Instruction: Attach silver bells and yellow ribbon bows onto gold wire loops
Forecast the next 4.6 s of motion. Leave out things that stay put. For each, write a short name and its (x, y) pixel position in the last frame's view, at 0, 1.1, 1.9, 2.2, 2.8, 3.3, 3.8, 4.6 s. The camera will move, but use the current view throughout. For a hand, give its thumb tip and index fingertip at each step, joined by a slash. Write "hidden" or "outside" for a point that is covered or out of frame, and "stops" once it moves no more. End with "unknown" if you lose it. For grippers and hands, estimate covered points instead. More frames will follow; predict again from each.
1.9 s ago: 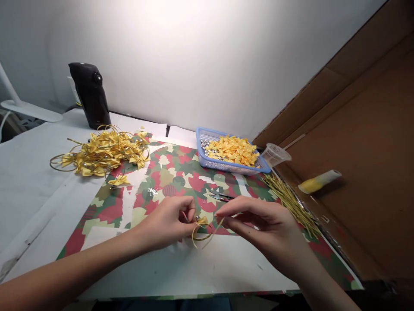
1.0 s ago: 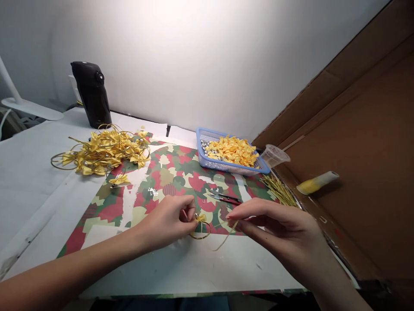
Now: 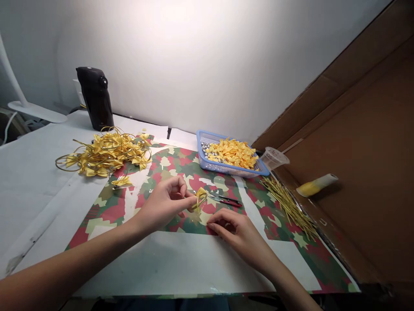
yellow ribbon bow with gold wire loop: (201, 198) (191, 185) (206, 195) (207, 195) (208, 196) stops
left hand: (200, 198)/(181, 197) (193, 186)/(173, 189) (206, 197)/(185, 194) (207, 199)/(192, 198) (209, 201)/(203, 199) (208, 202)/(208, 197) stops
right hand: (210, 221)/(208, 229) (253, 215)/(252, 218) (223, 202)/(223, 204) (222, 201)/(222, 202) (222, 201)/(221, 200) (222, 198)/(221, 200) (223, 198)/(221, 200) (218, 197)/(217, 205)

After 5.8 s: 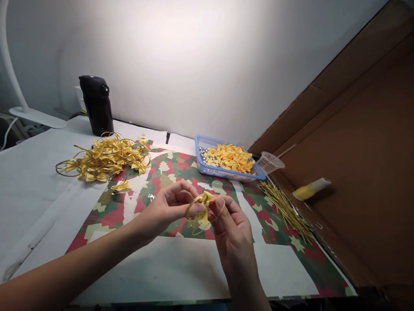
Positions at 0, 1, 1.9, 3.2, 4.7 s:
left hand: (206, 206)/(196, 202) (206, 208)/(207, 200) (205, 208)/(200, 201) (204, 209)/(205, 204) (207, 211)/(192, 205)
right hand: (219, 198)/(212, 203) (220, 198)/(214, 202) (221, 201)/(215, 206) (218, 202)/(213, 206) (212, 205)/(207, 206)

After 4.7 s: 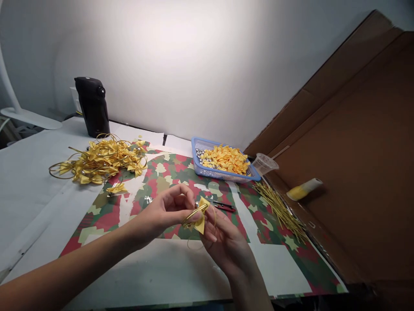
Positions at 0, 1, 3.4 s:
yellow ribbon bow with gold wire loop: (200, 213) (197, 210) (182, 197)
left hand: (203, 212)/(189, 207) (201, 213)/(186, 211) (189, 201)/(176, 196)
right hand: (208, 207)/(203, 208) (205, 213)/(198, 215) (245, 186)/(241, 190)

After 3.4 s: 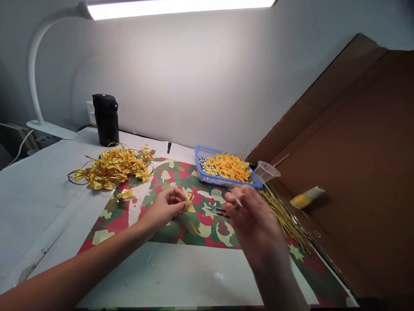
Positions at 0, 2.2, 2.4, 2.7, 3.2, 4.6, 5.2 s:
yellow ribbon bow with gold wire loop: (188, 202) (173, 185) (173, 186) (174, 186) (174, 186) (183, 191) (184, 191)
left hand: (195, 206)/(183, 201) (176, 182)/(168, 190) (178, 184)/(169, 192) unknown

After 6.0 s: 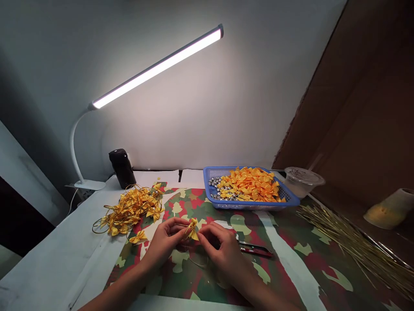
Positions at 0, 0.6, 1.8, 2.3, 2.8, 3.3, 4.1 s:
left hand: (193, 226)/(190, 226) (195, 229)/(192, 227) (195, 228)/(185, 227) (195, 229)/(183, 228) (194, 228)/(174, 229) (192, 229)/(174, 228) (191, 234)/(177, 231)

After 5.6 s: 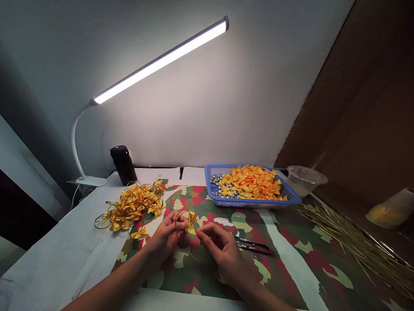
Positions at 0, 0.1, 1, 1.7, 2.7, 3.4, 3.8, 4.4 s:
yellow ribbon bow with gold wire loop: (190, 223) (191, 224) (193, 227) (189, 222) (186, 221) (202, 253) (200, 258) (200, 257)
left hand: (189, 225)/(174, 223) (189, 224)/(176, 223) (192, 229)/(177, 227) (191, 222)/(174, 223) (190, 223)/(172, 222) (204, 251)/(191, 238) (206, 252)/(192, 240) (204, 250)/(191, 239)
right hand: (198, 231)/(197, 241) (197, 231)/(197, 241) (196, 232)/(198, 245) (203, 224)/(206, 232) (218, 210)/(219, 208) (212, 212)/(209, 221) (198, 237)/(201, 244) (197, 242)/(199, 248)

